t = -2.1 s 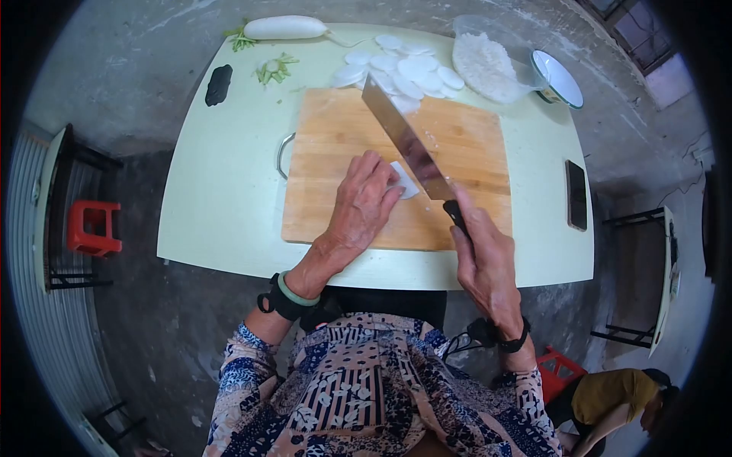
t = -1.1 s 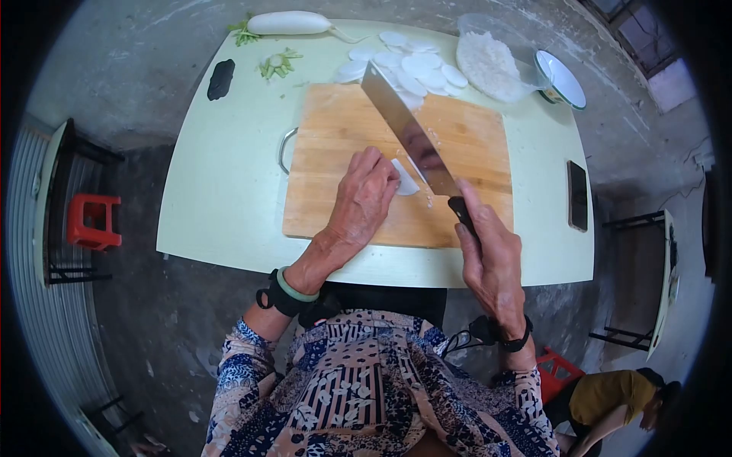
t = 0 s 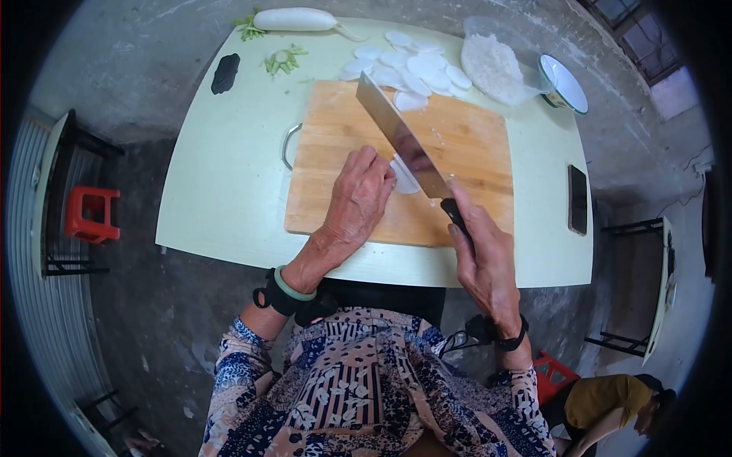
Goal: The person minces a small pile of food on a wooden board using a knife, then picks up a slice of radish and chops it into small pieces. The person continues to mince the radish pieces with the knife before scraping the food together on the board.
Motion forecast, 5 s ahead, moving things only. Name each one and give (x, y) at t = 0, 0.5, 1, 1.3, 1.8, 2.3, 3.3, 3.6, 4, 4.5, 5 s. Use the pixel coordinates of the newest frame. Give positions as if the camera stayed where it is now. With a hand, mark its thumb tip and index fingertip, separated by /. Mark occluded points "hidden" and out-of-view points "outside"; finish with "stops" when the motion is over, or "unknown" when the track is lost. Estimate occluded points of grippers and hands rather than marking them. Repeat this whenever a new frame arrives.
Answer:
steel cleaver with black handle: (407, 144) (407, 146) (403, 146) (397, 157) (393, 159) (395, 157) (479, 174) (469, 174) (465, 174) (461, 167) (452, 159)
bunch of cut white radish: (403, 177) (402, 178) (400, 178) (402, 178) (414, 171) (419, 168) (422, 170) (430, 170) stops
left hand: (387, 181)/(385, 176) (386, 182)/(382, 176) (383, 184)/(381, 178) (384, 185)/(380, 180) (385, 185)/(380, 180) (370, 172)/(367, 166) (397, 180)/(419, 161) (418, 182)/(415, 164) (401, 175)/(409, 160) (415, 179)/(411, 166) (421, 168)/(415, 160)
right hand: (454, 228)/(453, 179) (453, 230)/(452, 181) (451, 231)/(450, 182) (446, 230)/(437, 186) (441, 231)/(435, 183) (444, 230)/(440, 184) (491, 248)/(505, 211) (483, 248)/(494, 212) (481, 248)/(492, 212) (480, 244)/(491, 203) (478, 239)/(488, 192)

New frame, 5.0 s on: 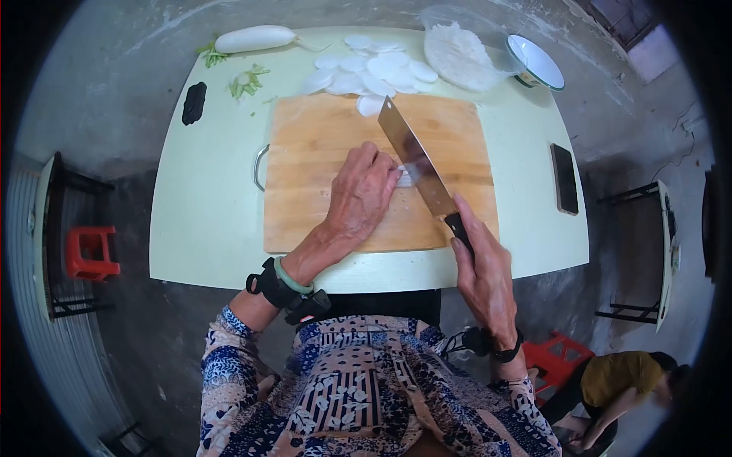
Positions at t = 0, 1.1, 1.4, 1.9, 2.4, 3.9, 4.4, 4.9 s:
steel cleaver with black handle: (420, 163) (421, 174) (420, 167) (411, 162) (423, 185) (416, 180) (410, 161) (393, 143)
right hand: (458, 240)/(460, 193) (458, 253)/(458, 202) (456, 240)/(457, 191) (447, 239)/(448, 189) (459, 264)/(464, 213) (452, 260)/(455, 211) (446, 236)/(450, 190) (425, 214)/(427, 170)

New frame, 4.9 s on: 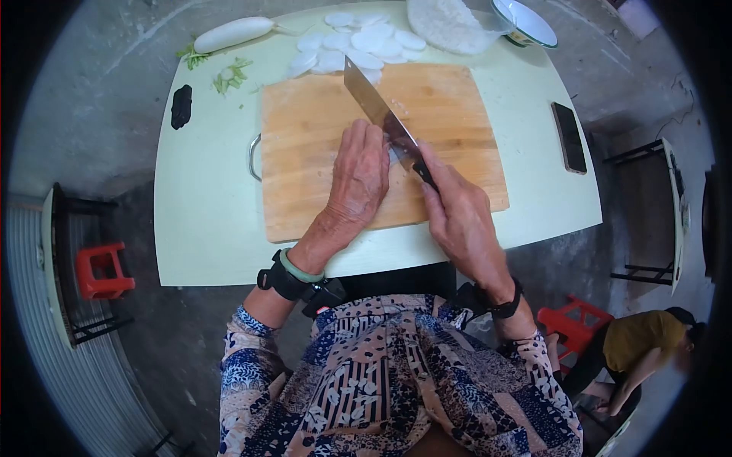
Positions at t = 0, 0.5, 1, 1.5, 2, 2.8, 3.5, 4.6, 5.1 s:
steel cleaver with black handle: (384, 117) (402, 147) (403, 146) (386, 120) (378, 120) (377, 116) (379, 119) (394, 147) (388, 138)
left hand: (383, 144)/(377, 139) (381, 146)/(377, 141) (380, 146)/(374, 142) (378, 146)/(374, 141) (377, 149)/(374, 146) (378, 148)/(373, 145) (374, 150)/(370, 145) (371, 151)/(368, 145) (368, 149)/(364, 144)
right hand: (427, 187)/(424, 141) (447, 226)/(444, 174) (452, 227)/(449, 175) (434, 192)/(431, 144) (424, 195)/(421, 145) (427, 187)/(423, 140) (431, 191)/(425, 141) (441, 222)/(437, 173) (439, 216)/(437, 164)

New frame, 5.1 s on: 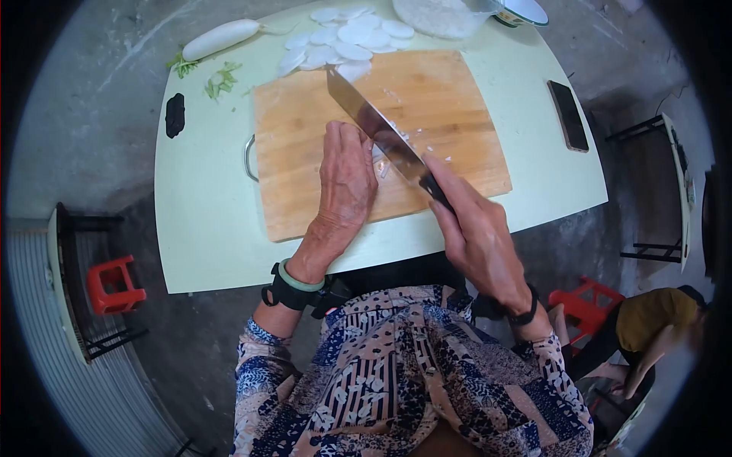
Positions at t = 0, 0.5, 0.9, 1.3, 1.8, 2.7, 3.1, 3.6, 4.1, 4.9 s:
steel cleaver with black handle: (380, 129) (361, 105) (383, 138) (379, 114) (364, 113) (370, 118) (379, 137) (391, 145) (361, 119) (381, 142)
left hand: (363, 142)/(358, 137) (366, 142)/(363, 137) (365, 144)/(362, 138) (362, 145)/(360, 137) (366, 146)/(363, 140) (364, 146)/(360, 144) (364, 148)/(359, 145) (363, 150)/(358, 146) (376, 161)/(366, 147) (361, 150)/(355, 147)
right hand: (439, 206)/(432, 152) (416, 173)/(408, 121) (439, 212)/(431, 161) (437, 187)/(430, 136) (416, 184)/(407, 134) (427, 183)/(420, 136) (436, 207)/(430, 163) (452, 217)/(449, 171) (418, 182)/(411, 140) (440, 216)/(438, 170)

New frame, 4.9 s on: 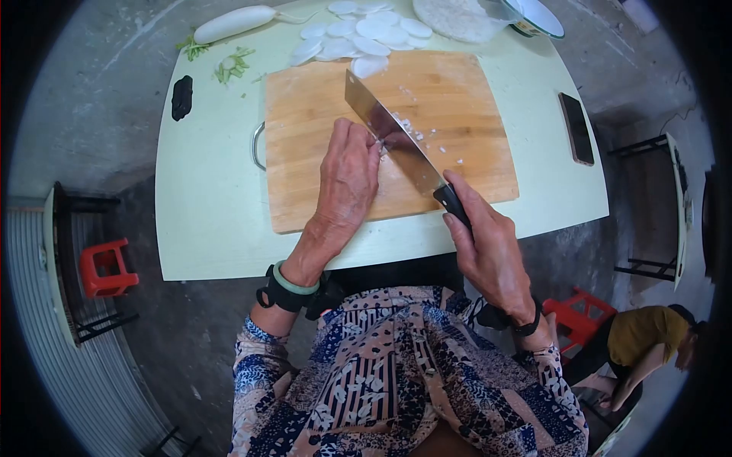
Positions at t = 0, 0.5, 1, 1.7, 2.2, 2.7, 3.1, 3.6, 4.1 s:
steel cleaver with black handle: (396, 139) (372, 112) (367, 119) (372, 129) (382, 134) (374, 116) (363, 125) (364, 131) (384, 115)
bunch of cut white radish: (383, 146) (387, 144) (395, 131) (395, 132) (397, 131) (402, 131) (395, 132) (393, 132) (386, 142)
left hand: (373, 146)/(367, 143) (369, 145)/(365, 143) (370, 147)/(366, 143) (367, 146)/(365, 142) (365, 145)/(361, 143) (363, 146)/(359, 142) (364, 145)/(361, 140) (355, 148)/(350, 143) (359, 157)/(354, 141)
right hand: (450, 218)/(452, 172) (423, 181)/(422, 136) (421, 193)/(418, 148) (425, 201)/(422, 158) (439, 207)/(437, 160) (425, 186)/(422, 138) (421, 194)/(414, 152) (424, 201)/(420, 153) (437, 185)/(430, 146)

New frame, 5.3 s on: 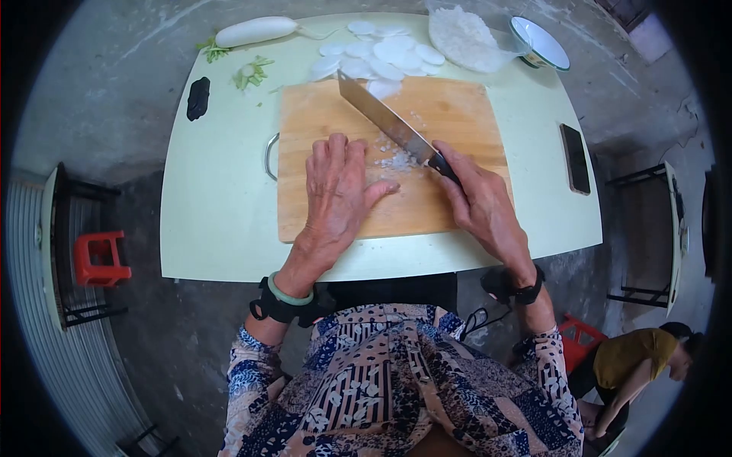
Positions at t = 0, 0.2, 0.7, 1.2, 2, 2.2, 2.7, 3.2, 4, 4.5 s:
steel cleaver with black handle: (391, 125) (390, 119) (388, 119) (465, 136) (384, 135) (376, 128) (374, 132) (366, 136) (474, 130) (405, 131)
left hand: (380, 184)/(365, 149) (385, 178)/(370, 149) (384, 179)/(379, 158) (391, 164)/(400, 144) (374, 169)/(371, 154) (367, 164)/(368, 153) (357, 200)/(349, 178) (359, 168)/(351, 169) (356, 169)/(355, 156) (374, 164)/(382, 146)
right hand: (445, 182)/(440, 142) (444, 187)/(441, 143) (441, 181)/(436, 142) (498, 206)/(501, 171) (442, 200)/(436, 159) (434, 197)/(428, 156) (431, 200)/(423, 159) (424, 204)/(416, 160) (506, 202)/(510, 168) (458, 206)/(456, 165)

